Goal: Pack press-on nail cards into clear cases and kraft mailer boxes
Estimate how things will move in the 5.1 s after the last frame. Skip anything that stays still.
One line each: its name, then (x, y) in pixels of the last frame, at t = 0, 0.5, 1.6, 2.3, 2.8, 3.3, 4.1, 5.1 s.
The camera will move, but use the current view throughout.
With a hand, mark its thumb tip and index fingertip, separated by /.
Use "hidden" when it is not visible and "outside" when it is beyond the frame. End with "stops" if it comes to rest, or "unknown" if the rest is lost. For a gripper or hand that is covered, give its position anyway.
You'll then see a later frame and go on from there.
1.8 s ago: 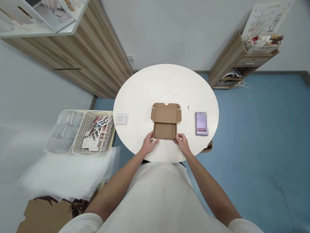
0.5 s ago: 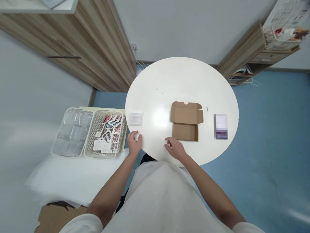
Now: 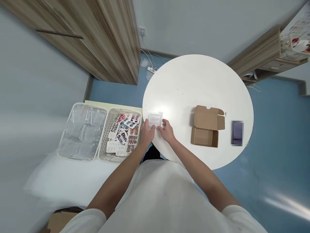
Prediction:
kraft mailer box: (206, 129) (206, 129) (206, 129) (206, 129) (206, 128) (207, 128) (207, 141) (204, 142)
foam-wrapped nail case: (155, 120) (160, 127) (203, 136) (202, 135) (206, 137) (206, 137) hidden hidden
left hand: (154, 126)/(148, 119) (155, 129)/(153, 126) (197, 145)/(200, 135) (195, 145)/(199, 137) (200, 127)/(190, 118) (197, 114)/(195, 116) (201, 138)/(197, 135) (198, 155)/(194, 143)
right hand: (158, 126)/(162, 119) (165, 130)/(165, 125) (206, 143)/(203, 136) (205, 142)/(201, 135) (228, 126)/(225, 122) (234, 117)/(221, 125) (228, 141)/(215, 135) (215, 156)/(213, 144)

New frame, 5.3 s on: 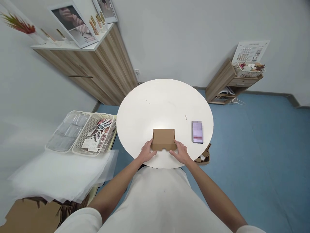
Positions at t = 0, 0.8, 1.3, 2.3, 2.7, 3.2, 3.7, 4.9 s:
kraft mailer box: (164, 139) (164, 140) (163, 140) (163, 143) (158, 144) (155, 147) (154, 148) (221, 159)
left hand: (156, 151)/(154, 138) (152, 139)/(153, 133) (153, 140)/(153, 135) (152, 143)/(153, 141) (147, 148)/(148, 140) (145, 151)/(142, 144) (144, 149)/(142, 143) (223, 163)/(215, 156)
right hand: (171, 151)/(174, 140) (176, 135)/(173, 139) (176, 136)/(174, 134) (174, 143)/(174, 139) (168, 153)/(169, 144) (160, 157)/(166, 151) (158, 158)/(166, 151) (236, 172)/(239, 168)

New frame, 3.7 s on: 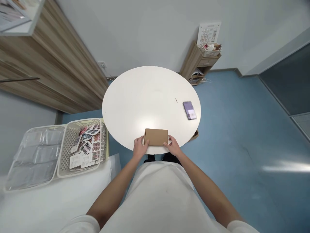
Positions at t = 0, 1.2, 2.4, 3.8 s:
kraft mailer box: (156, 137) (215, 125) hidden hidden
left hand: (148, 140)/(144, 136) (214, 128)/(206, 125) (138, 168)/(133, 160) (88, 154)/(82, 153)
right hand: (165, 143)/(169, 135) (223, 131)/(223, 128) (157, 155)/(154, 152) (93, 149)/(83, 146)

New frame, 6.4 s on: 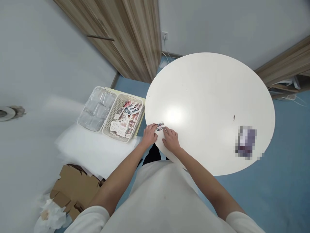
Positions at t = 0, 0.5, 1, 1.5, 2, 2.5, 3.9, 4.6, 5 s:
dark press-on nail card: (160, 128) (157, 124) (157, 120) stops
left hand: (155, 133)/(158, 126) (153, 131)/(157, 125) (151, 129)/(156, 123) (150, 127)/(154, 121) (151, 130)/(156, 125) (151, 128)/(154, 123) (134, 148)/(134, 140) (102, 158)/(102, 149) (87, 138)/(90, 134)
right hand: (164, 139)/(163, 130) (161, 133)/(159, 126) (159, 132)/(159, 126) (158, 129)/(161, 121) (156, 129)/(157, 122) (156, 131)/(157, 125) (144, 144)/(142, 137) (116, 150)/(114, 145) (102, 138)/(100, 134)

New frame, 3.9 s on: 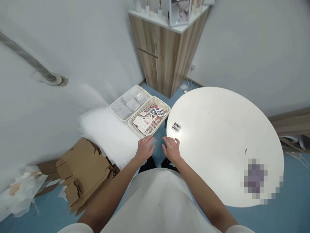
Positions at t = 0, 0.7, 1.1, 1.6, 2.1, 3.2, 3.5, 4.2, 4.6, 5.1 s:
clear hinged plastic case: hidden hidden (120, 112) (121, 110) (122, 111) (142, 144) (168, 155) (224, 171) (229, 169) (231, 169)
left hand: (154, 145)/(155, 138) (125, 143)/(127, 135) (120, 122)/(120, 120) (120, 114)/(121, 115) (120, 114)/(121, 116) (137, 143)/(137, 138) (163, 150)/(162, 144) (218, 166)/(214, 161) (218, 174)/(214, 151) (218, 173)/(225, 156)
right hand: (164, 145)/(162, 138) (139, 141)/(138, 136) (129, 126)/(127, 123) (126, 121)/(126, 114) (128, 122)/(126, 115) (149, 149)/(155, 144) (176, 162)/(179, 158) (218, 177)/(224, 170) (231, 173)/(231, 167) (229, 174)/(231, 167)

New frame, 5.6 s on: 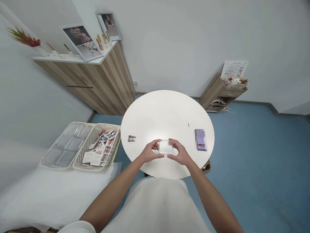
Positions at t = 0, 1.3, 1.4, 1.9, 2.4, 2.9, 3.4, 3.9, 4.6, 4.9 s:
left hand: (163, 156)/(164, 141) (160, 154)/(159, 149) (160, 155)/(159, 150) (157, 152)/(157, 147) (158, 156)/(159, 152) (160, 157)/(161, 151) (162, 155)/(161, 149) (163, 156)/(160, 150) (140, 148)/(139, 142) (130, 144)/(128, 136)
right hand: (169, 157)/(169, 143) (171, 142)/(167, 142) (171, 140)/(167, 142) (171, 140)/(166, 139) (168, 157)/(168, 153) (167, 158)/(171, 153) (171, 155)/(171, 151) (172, 155)/(172, 151) (160, 150)/(161, 143) (139, 149)/(141, 141)

